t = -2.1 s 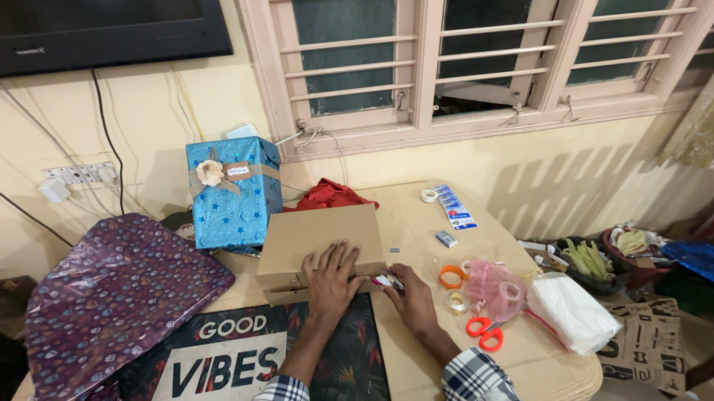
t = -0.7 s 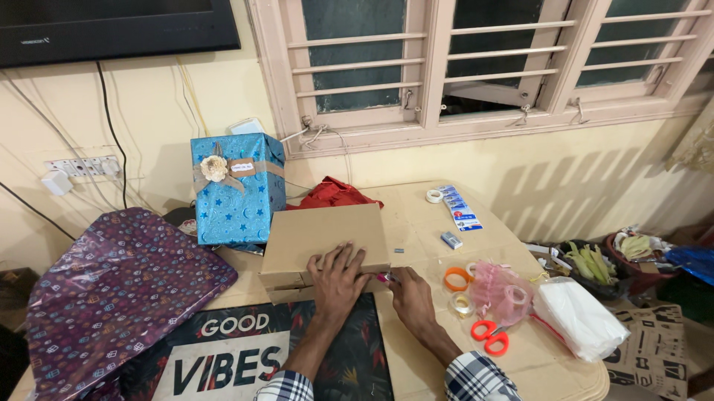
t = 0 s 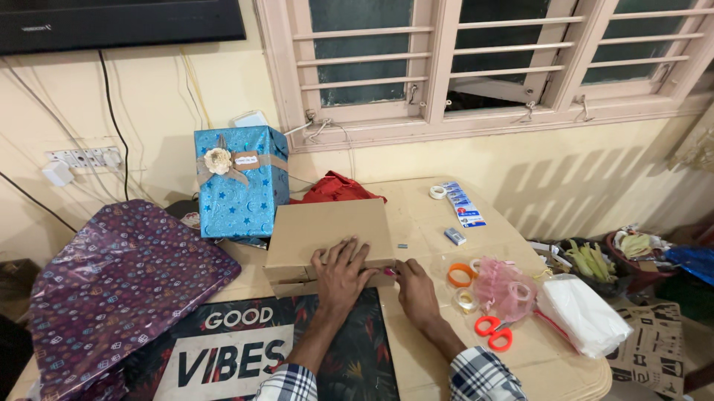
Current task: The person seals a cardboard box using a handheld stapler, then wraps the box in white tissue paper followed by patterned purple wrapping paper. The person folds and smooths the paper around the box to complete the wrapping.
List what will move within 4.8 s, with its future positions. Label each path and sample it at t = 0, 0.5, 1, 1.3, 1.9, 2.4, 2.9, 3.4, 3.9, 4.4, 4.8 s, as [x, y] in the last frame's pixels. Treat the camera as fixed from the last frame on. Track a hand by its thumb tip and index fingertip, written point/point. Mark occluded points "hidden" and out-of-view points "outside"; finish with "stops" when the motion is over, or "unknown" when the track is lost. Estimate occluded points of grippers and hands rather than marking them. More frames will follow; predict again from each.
brown cardboard box: [330, 245] [330, 246] [330, 247] [331, 246] [331, 245] [331, 245] [331, 245] [331, 249] [331, 249] [332, 250] [346, 253]
small pink and silver stapler: [392, 272] [393, 278] [405, 281] [400, 280] [393, 276] [391, 274] [399, 280] [431, 264] [417, 288] [363, 311] [345, 306]
left hand: [375, 271]/[365, 245] [375, 271]/[364, 245] [377, 273]/[365, 245] [376, 273]/[365, 244] [376, 271]/[366, 244] [376, 271]/[366, 245] [376, 270]/[365, 244] [365, 285]/[354, 249] [268, 303]/[244, 283] [285, 291]/[276, 272] [301, 304]/[278, 280]
right hand: [397, 277]/[395, 263] [393, 285]/[396, 263] [401, 289]/[408, 259] [394, 290]/[402, 260] [393, 282]/[395, 266] [397, 279]/[396, 268] [396, 291]/[401, 261] [429, 268]/[431, 252] [400, 285]/[403, 280] [355, 324]/[356, 297] [339, 318]/[348, 294]

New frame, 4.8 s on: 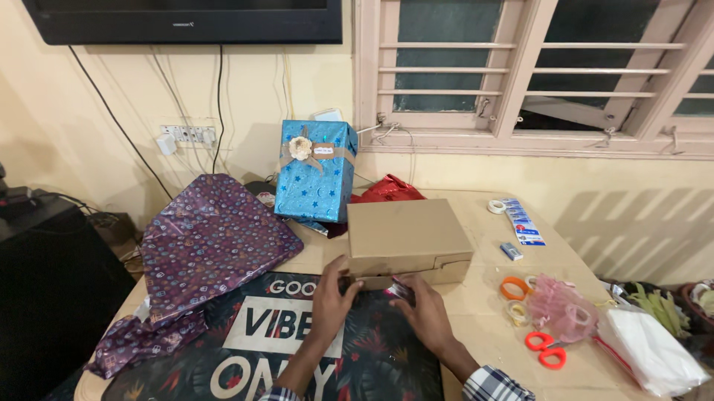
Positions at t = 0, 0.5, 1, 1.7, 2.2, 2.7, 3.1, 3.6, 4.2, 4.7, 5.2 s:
small pink and silver stapler: [398, 291] [390, 287] [400, 283] [425, 284] [425, 292] [425, 292] [420, 293] [427, 289] [473, 278] [472, 282] [490, 302]
left hand: [359, 282]/[344, 255] [360, 270]/[354, 270] [362, 274]/[354, 265] [381, 282]/[372, 248] [380, 283]/[375, 269] [377, 283]/[361, 267] [370, 266]/[352, 245] [371, 263]/[357, 240] [368, 263]/[352, 237] [367, 265]/[355, 243] [367, 262]/[355, 242]
right hand: [392, 300]/[402, 280] [391, 297]/[389, 274] [399, 292]/[406, 275] [424, 292]/[430, 274] [424, 297]/[427, 285] [426, 298]/[426, 284] [421, 301]/[421, 288] [425, 297]/[429, 285] [471, 286]/[481, 266] [463, 283]/[475, 266] [441, 283]/[456, 259]

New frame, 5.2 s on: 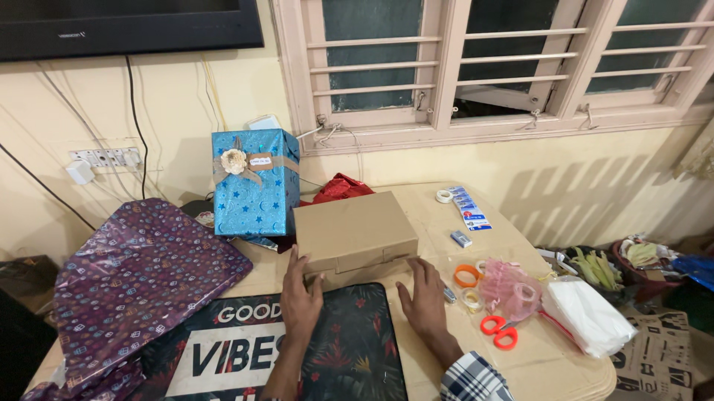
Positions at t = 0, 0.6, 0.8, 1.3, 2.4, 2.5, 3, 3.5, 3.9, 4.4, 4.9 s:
small pink and silver stapler: [448, 294] [448, 294] [448, 294] [429, 279] [382, 284] [381, 283] [380, 286] [376, 273] [361, 278] [348, 280] [348, 281]
left hand: [321, 275]/[305, 257] [324, 280]/[307, 257] [325, 280]/[309, 263] [325, 278]/[287, 262] [344, 288]/[337, 263] [346, 288]/[345, 263] [347, 282]/[344, 269] [342, 282]/[348, 273] [340, 287]/[343, 274] [339, 283]/[338, 274] [334, 288]/[341, 272]
right hand: [399, 284]/[410, 258] [397, 275]/[418, 233] [401, 267]/[434, 234] [425, 293]/[437, 273] [382, 291]/[382, 276] [381, 292]/[381, 278] [379, 295]/[380, 279] [382, 283]/[373, 267] [373, 284]/[358, 277] [360, 280]/[351, 268] [365, 277]/[350, 263]

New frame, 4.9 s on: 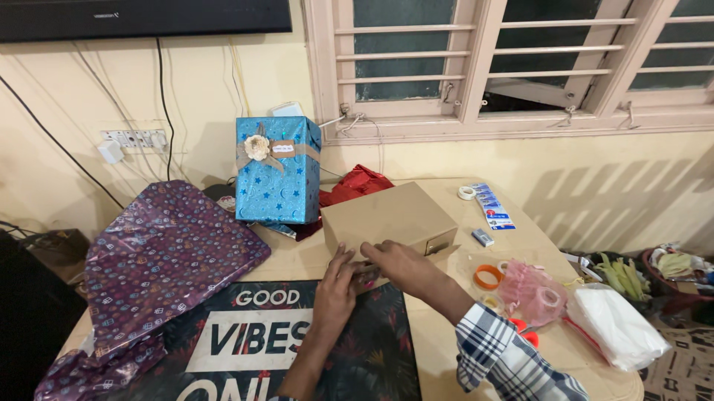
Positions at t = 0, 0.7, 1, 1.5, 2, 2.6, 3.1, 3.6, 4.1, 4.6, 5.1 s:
small pink and silver stapler: [367, 274] [374, 282] [374, 281] [374, 275] [375, 271] [395, 255] [459, 264] [454, 281] [462, 274] [459, 274] [464, 271]
left hand: [351, 279]/[359, 263] [372, 293]/[349, 252] [368, 286]/[350, 255] [364, 281]/[350, 256] [365, 284]/[350, 256] [361, 285]/[353, 256] [377, 277]/[340, 244] [360, 270]/[348, 246] [403, 273]/[401, 252] [426, 266]/[407, 241] [423, 262]/[411, 242]
right hand: [384, 270]/[369, 254] [382, 278]/[375, 257] [379, 280]/[377, 258] [374, 275]/[378, 260] [376, 275]/[380, 261] [395, 259]/[397, 244] [460, 268]/[468, 264] [456, 290]/[465, 288] [463, 281]/[470, 266] [462, 281]/[464, 266] [465, 276]/[469, 261]

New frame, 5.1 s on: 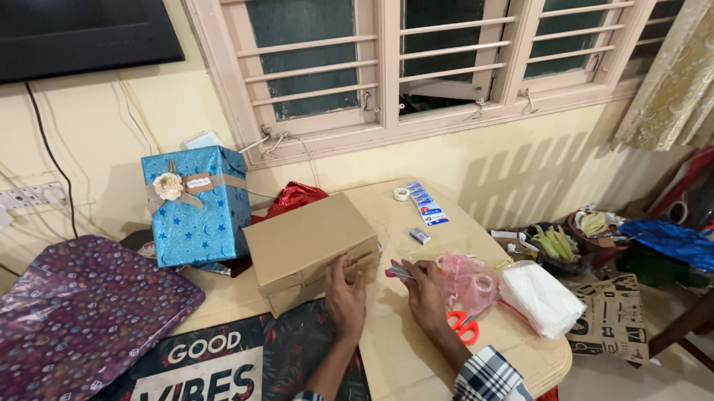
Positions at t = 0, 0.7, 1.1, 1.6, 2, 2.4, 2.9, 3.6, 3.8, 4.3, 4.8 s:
small pink and silver stapler: [400, 272] [378, 273] [377, 278] [374, 277] [374, 276] [374, 277] [379, 272] [360, 265] stops
left hand: [360, 272]/[344, 254] [355, 278]/[345, 248] [349, 274]/[345, 259] [356, 277]/[348, 261] [354, 276]/[347, 260] [355, 272]/[349, 262] [356, 273]/[349, 263] [354, 271]/[349, 268] stops
right hand: [402, 277]/[404, 261] [380, 278]/[375, 267] [381, 284]/[374, 269] [381, 282]/[375, 264] [379, 282]/[377, 268] [378, 283]/[380, 269] [383, 277]/[383, 264] [374, 265]/[362, 255] [377, 265]/[361, 260] [369, 264]/[361, 259] [367, 264]/[356, 260]

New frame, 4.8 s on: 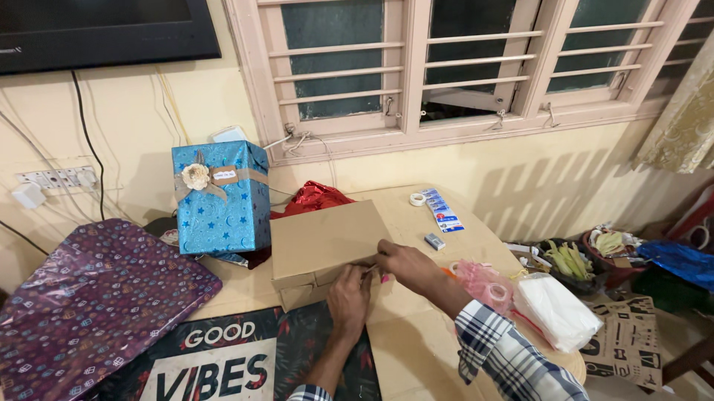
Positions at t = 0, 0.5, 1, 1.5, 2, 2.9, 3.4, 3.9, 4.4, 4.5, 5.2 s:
brown cardboard box: [331, 252] [332, 252] [331, 252] [331, 251] [334, 254] [335, 254] [335, 254] [335, 251] [309, 268] [308, 275] [312, 284]
small pink and silver stapler: [383, 272] [382, 269] [380, 266] [384, 265] [404, 246] [411, 315] [395, 327] stops
left hand: [370, 274]/[367, 269] [386, 275]/[376, 264] [383, 272]/[378, 263] [384, 273]/[376, 264] [357, 277]/[346, 256] [347, 275]/[344, 260] [272, 288]/[257, 274] [269, 283]/[278, 279] [256, 325]/[263, 304] [260, 331]/[265, 313] [232, 286]/[238, 281]
right hand: [388, 267]/[377, 263] [388, 269]/[378, 261] [388, 268]/[380, 263] [389, 267]/[379, 260] [413, 244]/[408, 230] [413, 314]/[412, 302] [398, 301]/[407, 268] [383, 248]/[393, 244] [370, 242]/[370, 249] [369, 242]/[368, 249] [348, 289]/[363, 278]

